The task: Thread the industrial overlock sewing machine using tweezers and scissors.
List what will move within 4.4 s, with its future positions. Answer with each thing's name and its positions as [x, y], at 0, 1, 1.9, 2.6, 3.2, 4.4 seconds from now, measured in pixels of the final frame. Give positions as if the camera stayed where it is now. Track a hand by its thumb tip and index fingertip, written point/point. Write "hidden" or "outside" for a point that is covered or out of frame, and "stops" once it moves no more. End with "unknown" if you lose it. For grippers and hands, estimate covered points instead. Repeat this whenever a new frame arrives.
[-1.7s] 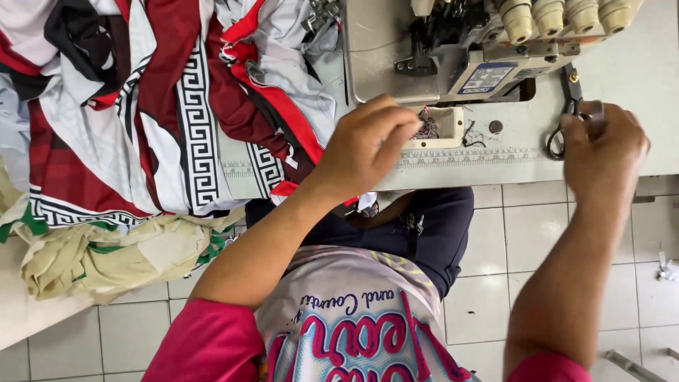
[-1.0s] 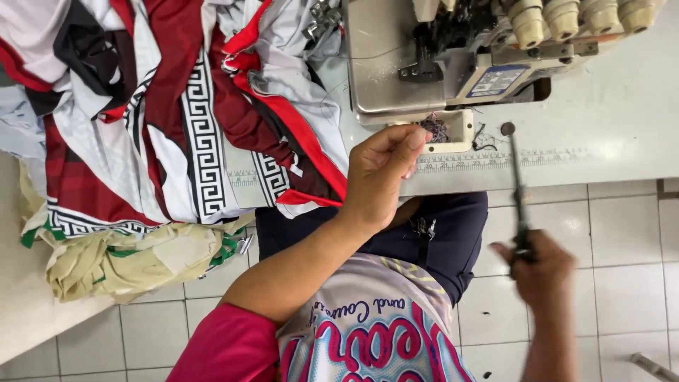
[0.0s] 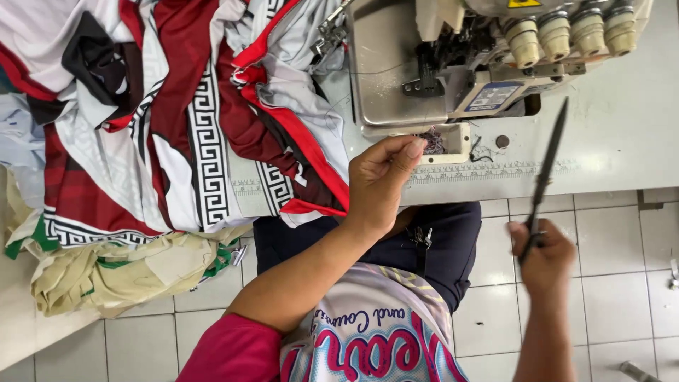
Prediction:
black tailor scissors: [542, 183] [571, 127] stops
metal tweezers: hidden [466, 199] [468, 165] [470, 163] [520, 150] [516, 50]
thin sewing thread: [424, 138] [422, 130] [413, 121] [411, 124] [446, 120] hidden
left hand: [418, 147]/[424, 141] [415, 137]/[423, 134] [414, 132]/[427, 128] [414, 134]/[430, 129] [423, 145]/[432, 131] [425, 70]/[443, 62]
right hand: [512, 222]/[519, 240] [424, 192]/[436, 168] [450, 141]/[472, 154] [447, 134]/[472, 151] [482, 117]/[511, 134] [492, 50]/[486, 49]

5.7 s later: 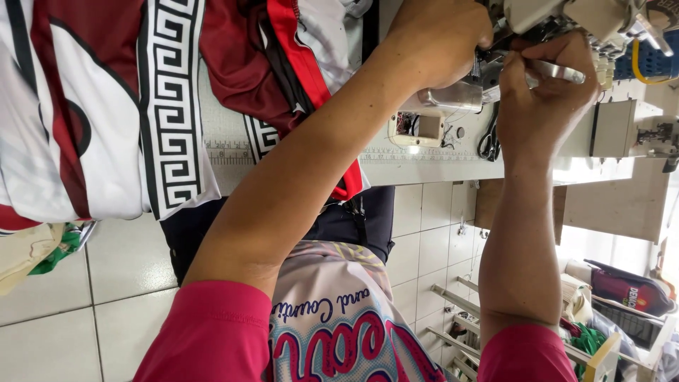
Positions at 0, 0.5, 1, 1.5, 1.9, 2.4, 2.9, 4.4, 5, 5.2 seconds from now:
metal tweezers: [545, 68] [545, 66] [542, 65] [541, 63] [538, 65] [555, 77] [547, 84] [555, 157] [368, 128] [422, 178]
thin sewing thread: hidden hidden hidden hidden hidden [492, 42] [479, 52] hidden hidden hidden
left hand: [443, 51]/[482, 56] [434, 48]/[453, 62] [430, 49]/[455, 70] [437, 42]/[464, 66] [441, 36]/[483, 48] [494, 28]/[462, 44] [472, 51]/[461, 60] [478, 130]/[488, 108] [440, 126]/[458, 114] [442, 160]/[469, 148]
right hand: [519, 59]/[523, 61] [517, 57]/[520, 61] [513, 55]/[519, 57] [511, 56]/[518, 59] [512, 54]/[517, 58] [519, 49]/[547, 65] [513, 54]/[537, 71] [531, 139]/[550, 145] [362, 135]/[365, 119] [398, 167]/[397, 170]

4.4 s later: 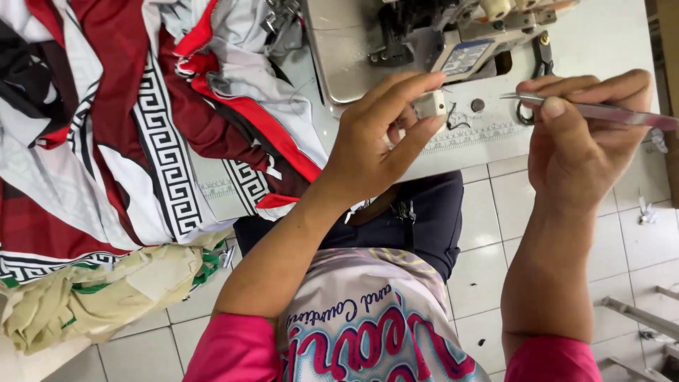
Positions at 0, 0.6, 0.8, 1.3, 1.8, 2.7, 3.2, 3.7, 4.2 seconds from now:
black tailor scissors: [541, 66] [541, 66] [541, 66] [541, 66] [539, 124] [422, 166] [514, 138] [515, 75] [515, 75]
metal tweezers: [594, 110] [382, 135] [436, 173] [559, 97] hidden hidden hidden [557, 122] [457, 160]
thin sewing thread: hidden hidden hidden [421, 117] [398, 99] [399, 98] [397, 94] [398, 94] [411, 89]
left hand: [431, 117]/[438, 90] [380, 127]/[394, 110] [416, 155]/[443, 135] [414, 125]/[411, 128] [390, 110]/[397, 109] [399, 109]/[401, 97] [386, 105]/[395, 98] [393, 109]/[405, 104] [401, 99]/[407, 90]
right hand: [547, 98]/[584, 96] [377, 143]/[378, 128] [403, 168]/[406, 171] [529, 111]/[543, 120] [518, 171]/[550, 188] [400, 222]/[428, 215] [496, 187]/[501, 205] [591, 125]/[533, 119] [402, 147]/[422, 131]

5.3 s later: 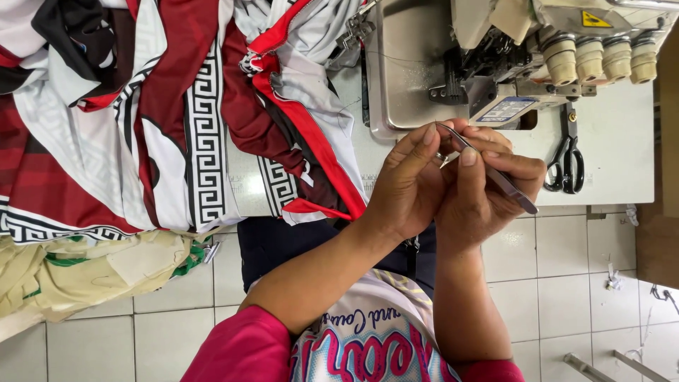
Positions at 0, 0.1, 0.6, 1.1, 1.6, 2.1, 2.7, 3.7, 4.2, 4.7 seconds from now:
metal tweezers: [493, 174] [494, 175] [545, 140] [537, 99] [538, 97] [537, 99] stops
left hand: [436, 135]/[450, 131] [436, 134]/[449, 132] [432, 157]/[440, 134] [453, 79]/[466, 79] [460, 76]/[465, 87] [461, 76]/[465, 88] [464, 76]/[468, 90] [471, 68]/[478, 81] [466, 70]/[476, 74] [467, 72]/[473, 76]
right hand: [477, 150]/[500, 166] [478, 149]/[500, 165] [518, 102]/[538, 121] [508, 82]/[511, 87] [512, 83]/[512, 86] stops

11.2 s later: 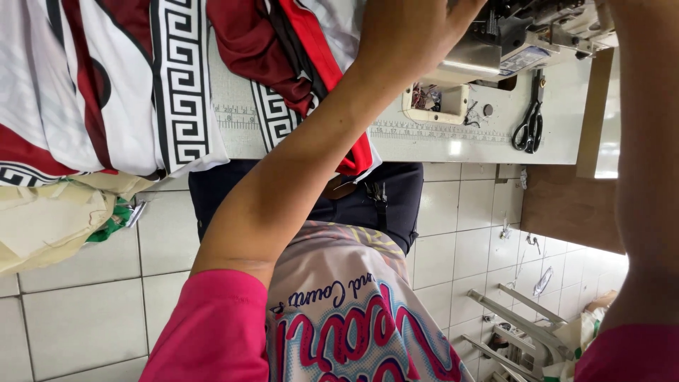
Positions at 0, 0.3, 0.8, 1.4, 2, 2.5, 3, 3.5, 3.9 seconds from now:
black tailor scissors: [533, 111] [533, 111] [533, 111] [533, 111] [533, 111] [533, 111] [507, 176] [464, 189] [493, 181]
metal tweezers: hidden hidden [569, 124] [529, 129] [483, 142] hidden hidden hidden hidden
thin sewing thread: hidden hidden hidden hidden [453, 140] [465, 98] [453, 101] [454, 107] [445, 92]

